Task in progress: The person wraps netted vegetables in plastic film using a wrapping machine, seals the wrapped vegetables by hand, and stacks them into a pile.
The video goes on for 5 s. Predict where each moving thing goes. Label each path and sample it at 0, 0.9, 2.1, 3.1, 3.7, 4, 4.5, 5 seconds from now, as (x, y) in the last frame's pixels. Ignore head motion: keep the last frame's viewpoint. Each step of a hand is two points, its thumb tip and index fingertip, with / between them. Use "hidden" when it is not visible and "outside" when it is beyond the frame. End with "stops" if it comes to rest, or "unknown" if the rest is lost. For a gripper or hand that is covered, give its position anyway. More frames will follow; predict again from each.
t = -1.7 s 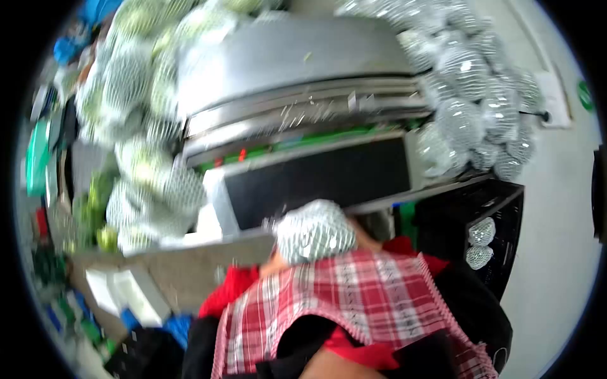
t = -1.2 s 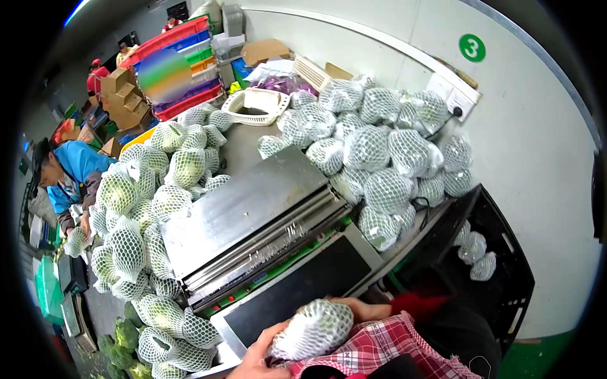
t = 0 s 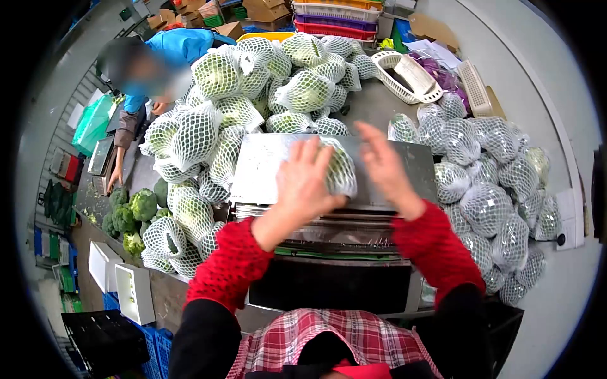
vegetable in white foam net: (334, 169) (352, 183) (301, 284) (328, 315) (540, 159) (542, 168) stops
vegetable in white foam net: (306, 92) (306, 92) (306, 92) (306, 92) (312, 89) (310, 90) (311, 169) (311, 169)
left hand: (336, 191)/(329, 141) (307, 166)/(313, 177) (240, 299)/(253, 307) (316, 328)/(326, 294) (315, 95)/(306, 69) (298, 78)/(292, 81) (260, 207)/(245, 202) (196, 159)/(211, 172)
right hand: (366, 151)/(366, 128) (468, 182)/(461, 188) (363, 285)/(354, 291) (356, 335)/(361, 301) (551, 151)/(561, 151) (399, 131)/(408, 100) (383, 206)/(391, 201) (429, 161)/(415, 179)

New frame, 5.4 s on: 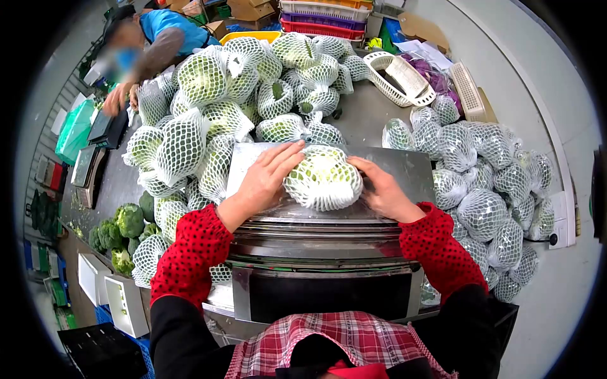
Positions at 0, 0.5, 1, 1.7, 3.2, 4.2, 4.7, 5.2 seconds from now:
vegetable in white foam net: (322, 177) (312, 295) (308, 336) (330, 339) hidden hidden hidden hidden
vegetable in white foam net: (281, 129) (281, 129) (281, 129) (281, 129) (281, 129) (335, 182) (317, 294) (355, 333)
left hand: (291, 176)/(304, 153) (265, 307)/(279, 302) (252, 333)/(259, 341) (314, 358)/(326, 330) (259, 244)/(240, 240) (301, 190)/(321, 164) (266, 321)/(277, 315) (257, 334)/(260, 339)
right hand: (358, 185)/(353, 159) (374, 304)/(360, 298) (374, 325)/(369, 336) (370, 352)/(364, 328) (399, 236)/(408, 236) (375, 199)/(372, 159) (369, 311)/(356, 310) (393, 316)/(387, 328)

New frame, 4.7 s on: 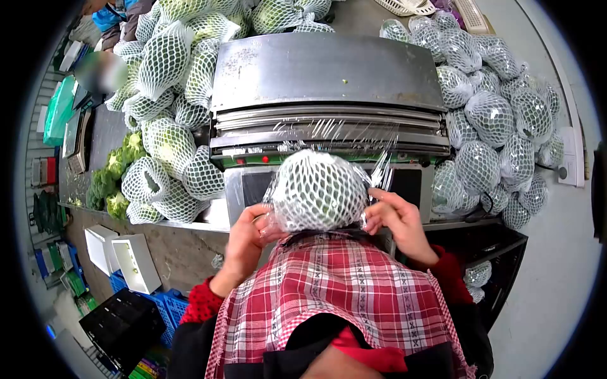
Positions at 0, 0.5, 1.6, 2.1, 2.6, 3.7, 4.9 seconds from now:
vegetable in white foam net: (319, 190) (362, 242) (307, 266) (474, 229) (549, 165) (534, 198) (534, 198)
vegetable in white foam net: (276, 14) (276, 14) (276, 14) (276, 14) (282, 9) (329, 65) (319, 188)
left hand: (260, 217)/(274, 211) (253, 242)/(257, 248) (299, 247)/(303, 219) (430, 246)/(448, 194) (301, 9)/outside (246, 130)/(222, 143) (272, 208)/(284, 191)
right hand: (379, 200)/(365, 201) (405, 216)/(399, 231) (304, 257)/(295, 245) (485, 214)/(478, 193) (556, 176)/(558, 180) (401, 123)/(412, 135) (381, 186)/(359, 188)

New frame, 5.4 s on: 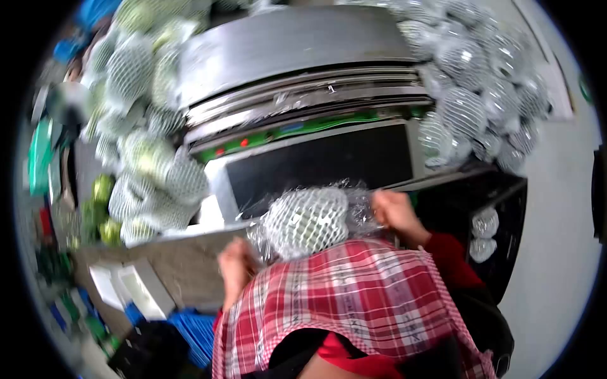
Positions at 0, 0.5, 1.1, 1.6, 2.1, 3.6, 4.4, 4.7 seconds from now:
vegetable in white foam net: (306, 223) (284, 249) (503, 155) (493, 159) (481, 170) stops
vegetable in white foam net: (269, 12) (269, 12) (269, 12) (278, 17) outside (277, 18) (290, 170) (292, 221)
left hand: (244, 240)/(250, 245) (251, 197)/(302, 207) (317, 15)/(297, 5) (282, 21)/(274, 10) (247, 9)/(239, 5) (242, 33)/(250, 3) (217, 215)/(231, 226) (270, 219)/(269, 228)
right hand: (369, 194)/(371, 207) (301, 226)/(287, 216) (520, 163)/(514, 158) (512, 155)/(520, 154) outside (319, 9)/outside (364, 139)/(363, 154) (335, 213)/(333, 210)

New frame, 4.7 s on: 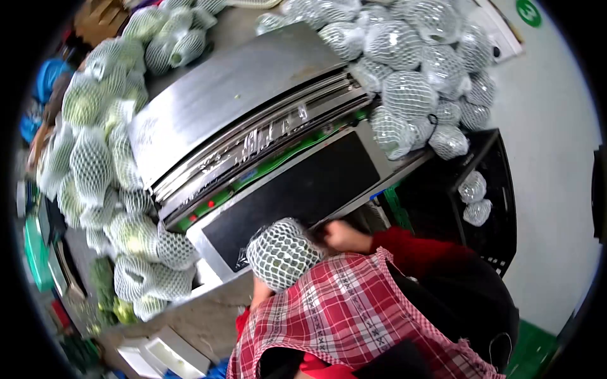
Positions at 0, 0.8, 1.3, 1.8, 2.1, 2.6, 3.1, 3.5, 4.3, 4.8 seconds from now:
vegetable in white foam net: (284, 254) (434, 154) (463, 105) (459, 109) stops
vegetable in white foam net: (144, 25) (144, 25) (144, 25) (150, 21) (205, 92) (189, 100) (189, 100) (194, 101) (300, 251) (309, 288)
left hand: (263, 259)/(265, 267) (383, 220)/(382, 166) (149, 16)/outside (143, 21)/(137, 13) (171, 59)/(175, 81) (179, 184)/(175, 196) (125, 116)/(130, 110) (158, 129)/(151, 94) (222, 290)/(240, 298) (284, 280)/(322, 249)
right hand: (318, 237)/(316, 234) (471, 147)/(451, 121) (485, 112)/(494, 106) (292, 31)/(283, 3) (202, 68)/(200, 36) (288, 110)/(313, 111) (208, 41)/(201, 45) (221, 80)/(196, 53) (352, 187)/(358, 204) (291, 269)/(278, 271)

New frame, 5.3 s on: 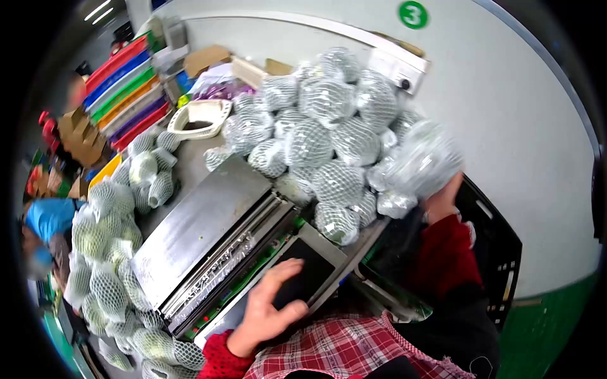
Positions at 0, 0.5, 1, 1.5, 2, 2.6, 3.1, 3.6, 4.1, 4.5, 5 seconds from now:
vegetable in white foam net: (422, 159) (411, 119) stops
vegetable in white foam net: (143, 168) (143, 168) (145, 168) (148, 169) (152, 202) (179, 237) (179, 237) (181, 250) (238, 314) (292, 342) (263, 351)
left hand: (300, 302)/(293, 265) (151, 175)/(131, 173) (141, 171)/(134, 170) (136, 187)/(135, 193) (133, 205)/(123, 204) (179, 301)/(179, 311) (104, 251)/(113, 256) (167, 273)/(148, 252) (215, 360)/(226, 356) (269, 355)/(273, 360) (224, 372)/(227, 340)
right hand: (452, 160)/(433, 149) (427, 116)/(442, 112) (251, 160)/(243, 138) (140, 161)/(152, 157) (147, 184)/(155, 187) (243, 235)/(261, 223) (163, 173)/(163, 183) (193, 241)/(175, 228) (256, 292)/(255, 297) (307, 324)/(312, 325) (253, 334)/(244, 323)

